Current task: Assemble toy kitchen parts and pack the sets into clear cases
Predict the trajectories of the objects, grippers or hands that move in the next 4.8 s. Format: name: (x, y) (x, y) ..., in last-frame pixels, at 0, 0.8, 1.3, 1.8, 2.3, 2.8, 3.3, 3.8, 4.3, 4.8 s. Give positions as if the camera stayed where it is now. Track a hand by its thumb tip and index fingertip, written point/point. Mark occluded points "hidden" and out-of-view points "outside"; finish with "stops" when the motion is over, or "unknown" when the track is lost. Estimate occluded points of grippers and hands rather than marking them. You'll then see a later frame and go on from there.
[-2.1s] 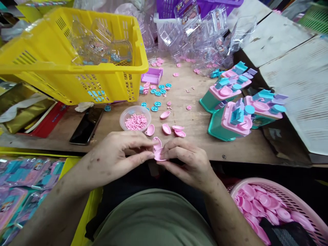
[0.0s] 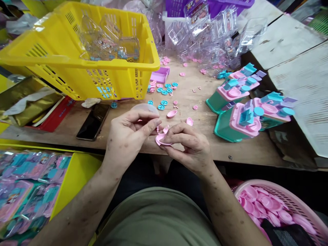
pink oval toy dish: (165, 141) (161, 138) (161, 136) (162, 138) (163, 140) (161, 145) (165, 148) (165, 158) (169, 131) (165, 134)
left hand: (165, 118)/(159, 117) (159, 124)/(157, 129) (161, 121)/(156, 123) (162, 128)/(159, 132) (174, 125)/(162, 128) (176, 132)/(164, 136) (163, 134)/(160, 128) (164, 152)/(163, 153) (150, 124)/(142, 123) (149, 120)/(141, 117)
right hand: (162, 144)/(159, 144) (166, 146)/(156, 144) (165, 143)/(155, 145) (164, 147)/(153, 149) (168, 147)/(160, 147) (166, 151)/(161, 150) (165, 155)/(164, 153) (165, 168)/(165, 166) (170, 132)/(168, 130) (191, 132)/(188, 129)

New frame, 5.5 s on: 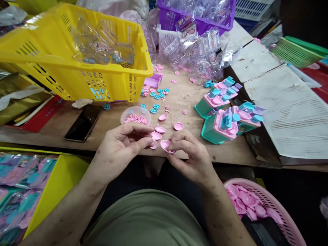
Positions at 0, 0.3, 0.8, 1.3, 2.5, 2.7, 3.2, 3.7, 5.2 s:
pink oval toy dish: (167, 146) (165, 157) (174, 172) (175, 172) (171, 140) stops
pink oval toy dish: (178, 126) (178, 126) (178, 126) (178, 126) (174, 126) (186, 125) (182, 138) (168, 150) (166, 160)
left hand: (159, 139)/(154, 131) (161, 153)/(160, 143) (167, 167)/(168, 161) (168, 170)/(175, 172) (133, 121)/(132, 122) (133, 120)/(132, 122) (143, 121)/(146, 122) (156, 143)/(153, 135) (160, 157)/(161, 157)
right hand: (167, 151)/(167, 152) (162, 162)/(162, 162) (178, 180)/(174, 180) (177, 177)/(174, 177) (178, 130)/(176, 126) (184, 129)/(187, 131) (176, 138)/(181, 143) (165, 155)/(164, 154) (166, 165)/(164, 166)

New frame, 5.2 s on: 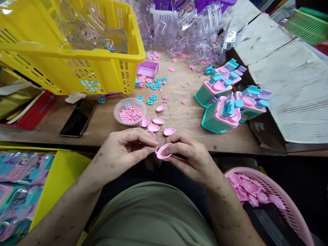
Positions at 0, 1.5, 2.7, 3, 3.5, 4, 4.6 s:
pink oval toy dish: (164, 152) (176, 128) stops
pink oval toy dish: (161, 107) (166, 107) (166, 129) (167, 129) (169, 129) (175, 131) (168, 132)
left hand: (156, 148)/(157, 148) (129, 114)/(129, 117) (128, 113)/(131, 112) (129, 113)/(134, 111) (133, 114)/(136, 114) (135, 113)/(133, 114) (127, 111)/(129, 110)
right hand: (163, 157)/(160, 157) (163, 113)/(162, 110) (171, 130)/(168, 131) (172, 130)/(167, 131) (173, 131)/(169, 132) (172, 139)/(174, 136) (167, 140)/(168, 139)

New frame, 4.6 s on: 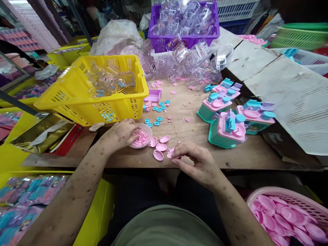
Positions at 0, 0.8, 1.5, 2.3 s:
pink oval toy dish: (172, 153) (172, 153) (176, 183) (171, 190)
small pink pin: hidden hidden (165, 174) (165, 183)
left hand: (138, 135)/(139, 133) (138, 131)/(138, 133) (164, 172)/(165, 171) (163, 185)/(172, 187)
right hand: (172, 160)/(173, 160) (172, 161)/(172, 160) (177, 201)/(179, 199) (173, 210)/(176, 207)

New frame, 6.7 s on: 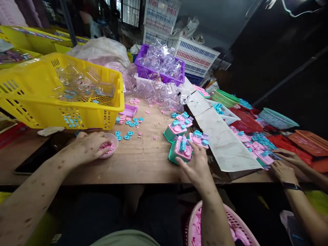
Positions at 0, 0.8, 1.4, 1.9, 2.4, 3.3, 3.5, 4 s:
pink and teal toy kitchen set: (181, 150) (127, 154) (130, 152) (130, 152) (129, 157) stops
clear plastic case: hidden hidden (166, 105) (140, 136) (129, 153) (120, 157) (120, 157) (125, 156)
left hand: (114, 145)/(111, 145) (128, 164)/(123, 140) (132, 165)/(123, 139) (136, 171)/(121, 138) (140, 173)/(124, 143) (143, 175)/(126, 145) stops
right hand: (179, 155)/(187, 140) (155, 126)/(153, 123) (163, 111)/(168, 105) (133, 125)/(136, 129) (117, 151)/(124, 133) (116, 150)/(115, 141) (118, 149)/(117, 141) (119, 149)/(121, 138)

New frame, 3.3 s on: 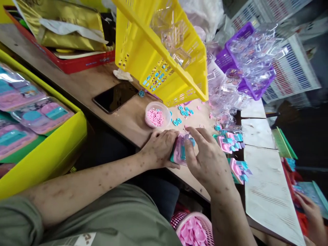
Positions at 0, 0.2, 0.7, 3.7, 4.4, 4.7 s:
pink and teal toy kitchen set: (182, 150) (183, 150) (183, 149) (157, 120) stops
pink and teal toy kitchen set: (224, 143) (224, 143) (224, 143) (221, 145) (192, 157) (197, 155)
clear plastic case: (184, 148) (185, 149) (185, 148) (163, 113) stops
left hand: (178, 168)/(181, 134) (178, 168)/(181, 135) (178, 168)/(183, 137) (179, 172)/(212, 153) (179, 158)/(195, 138) (175, 149)/(197, 139)
right hand: (186, 140)/(183, 128) (188, 140)/(184, 128) (186, 140)/(186, 127) (223, 153)/(219, 149) (229, 107)/(247, 90) (230, 106)/(245, 92)

